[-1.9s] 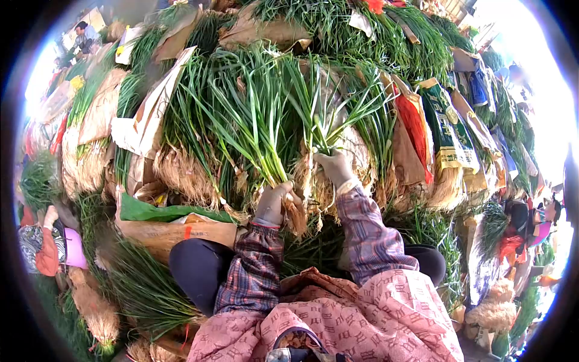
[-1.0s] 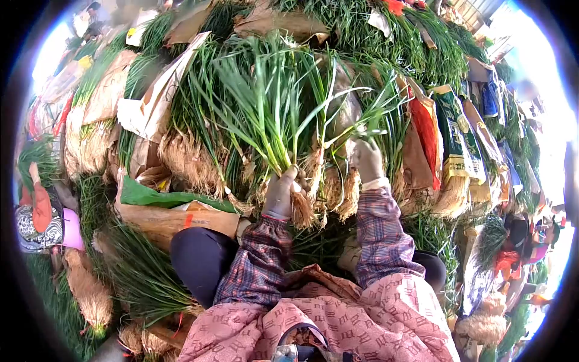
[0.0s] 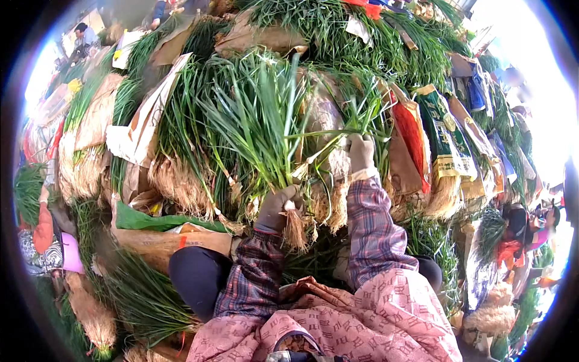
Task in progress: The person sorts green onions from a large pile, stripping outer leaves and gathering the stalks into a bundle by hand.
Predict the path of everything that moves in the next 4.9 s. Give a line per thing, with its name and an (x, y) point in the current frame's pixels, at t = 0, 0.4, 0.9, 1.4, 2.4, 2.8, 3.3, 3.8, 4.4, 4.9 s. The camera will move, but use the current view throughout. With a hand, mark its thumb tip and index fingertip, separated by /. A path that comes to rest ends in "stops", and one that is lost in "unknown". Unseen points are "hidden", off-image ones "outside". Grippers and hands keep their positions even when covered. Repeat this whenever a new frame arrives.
bundle of green onions: (269, 149) (274, 135) (281, 157) (276, 166) (260, 140) (258, 180) (263, 188) (260, 189) (266, 181) (251, 165)
small clump of green onions: hidden hidden hidden (379, 143) (427, 112) (354, 146) (348, 135) stops
left hand: (291, 187)/(296, 189) (299, 171)/(300, 166) (299, 198)/(301, 197) (289, 205)/(303, 195) (305, 203)/(314, 200) (288, 225)/(296, 215) (293, 228)/(301, 230) (280, 230)/(287, 231) (294, 227)/(301, 228) (276, 210)/(284, 201)
right hand: (353, 132)/(349, 137) (324, 138)/(321, 140) (426, 143)/(423, 141) (426, 219)/(423, 220) (414, 134)/(416, 134) (351, 166)/(348, 168) (302, 188)/(305, 183) (317, 164)/(316, 161) (298, 190)/(303, 192) (370, 190)/(372, 195)

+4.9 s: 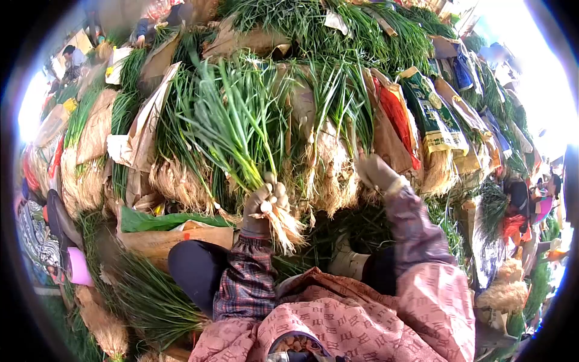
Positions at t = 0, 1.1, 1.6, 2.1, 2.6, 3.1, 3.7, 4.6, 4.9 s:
bundle of green onions: (241, 149) (250, 143) (244, 136) (259, 142) (254, 139) (269, 149) (264, 147) (265, 151) (278, 153)
green onion stalk: hidden hidden hidden hidden (340, 112) (312, 132) (313, 122) (300, 137) hidden
left hand: (266, 188)/(274, 180) (275, 180)/(285, 172) (274, 175)/(282, 170) (283, 185)/(289, 177) (279, 186)/(295, 177) (296, 188)/(301, 186) (289, 187)/(299, 186) (282, 202)/(286, 201) (289, 189)/(295, 189)
right hand: (359, 167)/(361, 173) (303, 132)/(303, 137) (307, 111)/(312, 115) (321, 147)/(318, 145) (330, 132)/(342, 131) (306, 155)/(302, 151) (355, 125)/(356, 129) (389, 158)/(387, 159) (350, 182)/(343, 167)

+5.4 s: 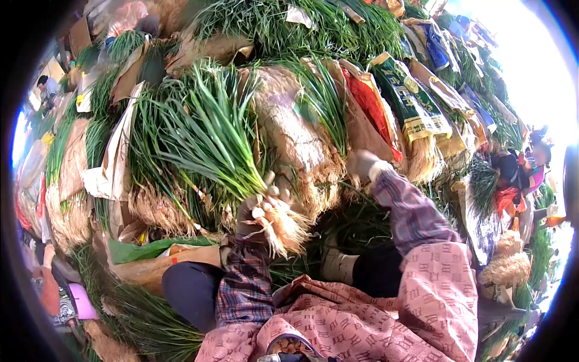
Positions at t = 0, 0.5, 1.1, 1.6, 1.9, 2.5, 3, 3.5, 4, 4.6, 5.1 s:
bundle of green onions: (232, 158) (231, 163) (229, 174) (228, 168) (227, 171) (238, 165) (244, 172) (236, 171) (242, 186) (232, 195) (231, 203)
green onion stalk: hidden (313, 100) (313, 131) (313, 131) (315, 129) (295, 149) (290, 163) hidden hidden hidden hidden
left hand: (251, 201)/(263, 191) (258, 212)/(271, 204) (267, 206)/(269, 207) (253, 207)/(262, 206) (252, 215)/(265, 206) (279, 203)/(287, 204) (274, 211)/(280, 184) (274, 219)/(280, 205) (273, 236)/(278, 226) (245, 238)/(262, 231) (252, 245)/(262, 231)
right hand: (350, 162)/(354, 152) (318, 119)/(316, 120) (264, 160)/(280, 156) (281, 149)/(275, 154) (326, 117)/(326, 113) (292, 171)/(292, 169) (362, 159)/(362, 158) (321, 156)/(327, 155) (282, 177)/(285, 183) (264, 180)/(255, 188) (297, 154)/(294, 160)

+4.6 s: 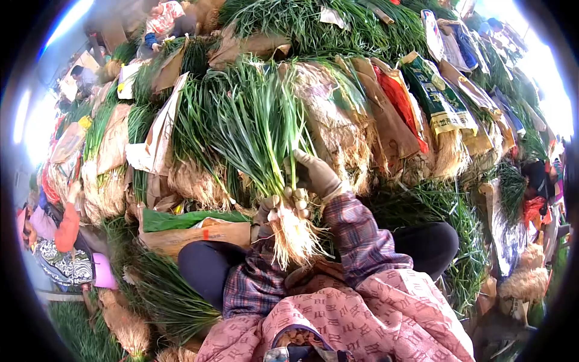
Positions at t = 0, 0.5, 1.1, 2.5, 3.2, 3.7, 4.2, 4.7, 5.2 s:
bundle of green onions: (269, 158) (267, 168) (272, 163) (266, 161) (163, 127) (205, 150) (223, 148) (203, 154) (223, 184)
handful of loose green onions: hidden hidden hidden hidden (251, 125) (241, 124) (267, 122) stops
left hand: (277, 197)/(292, 192) (282, 207)/(293, 196) (299, 201)/(306, 203) (299, 199)/(306, 201) (190, 154)/(199, 150) (240, 163)/(244, 163) (250, 165)/(257, 164) (226, 180)/(238, 163) (248, 210)/(258, 200)
right hand: (298, 152)/(289, 161) (328, 134)/(326, 140) (297, 163)/(296, 161) (303, 156)/(311, 159) (280, 145)/(288, 139) (241, 147)/(255, 143) (348, 105)/(360, 96) (322, 114)/(324, 111) (271, 203)/(277, 196)

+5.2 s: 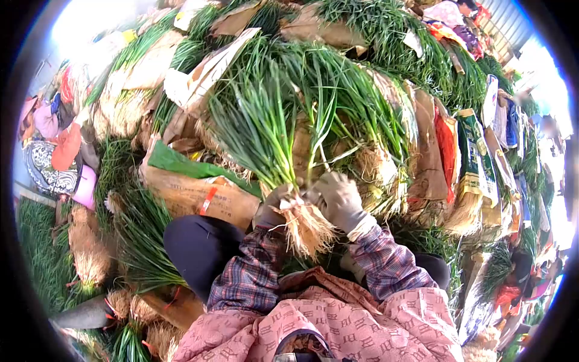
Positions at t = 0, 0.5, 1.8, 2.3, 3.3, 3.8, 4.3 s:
bundle of green onions: (271, 152) (261, 152) (256, 138) (259, 139) (274, 139) (275, 143) (280, 145)
left hand: (287, 189)/(301, 183) (272, 191)/(285, 178) (265, 189)/(280, 162) (266, 187)/(276, 170) (300, 181)/(300, 183) (286, 185)/(288, 187) (297, 183)/(303, 181)
right hand: (314, 192)/(321, 188) (334, 137)/(335, 145) (339, 123)/(340, 119) (347, 126)/(342, 129) (304, 143)/(310, 145) (376, 208)/(381, 203) (319, 177)/(328, 180)

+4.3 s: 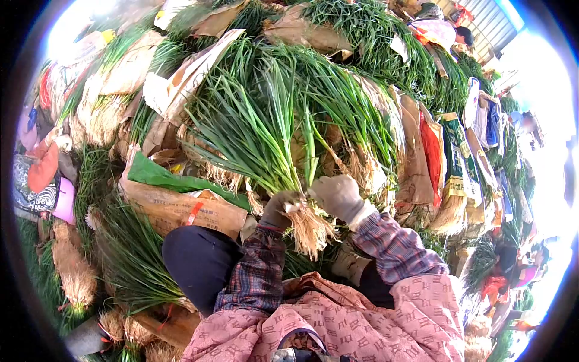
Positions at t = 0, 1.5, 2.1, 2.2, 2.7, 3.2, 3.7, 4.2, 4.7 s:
bundle of green onions: (271, 158) (261, 154) (270, 156) (280, 158) (295, 153) (300, 155) (298, 149) (282, 144) (289, 154)
left hand: (291, 197)/(297, 195) (274, 197)/(282, 200) (269, 204)/(290, 191) (276, 210)/(295, 200) (303, 202)/(311, 196) (300, 199)/(310, 192) (288, 192)/(313, 175) (282, 188)/(308, 166) (294, 197)/(299, 191)
right hand: (314, 191)/(323, 193) (302, 166)/(307, 164) (315, 154)/(307, 164) (335, 156)/(332, 159) (365, 164)/(369, 164) (346, 141)/(344, 143) (330, 149)/(337, 136) (347, 155)/(361, 154) (335, 150)/(338, 134)

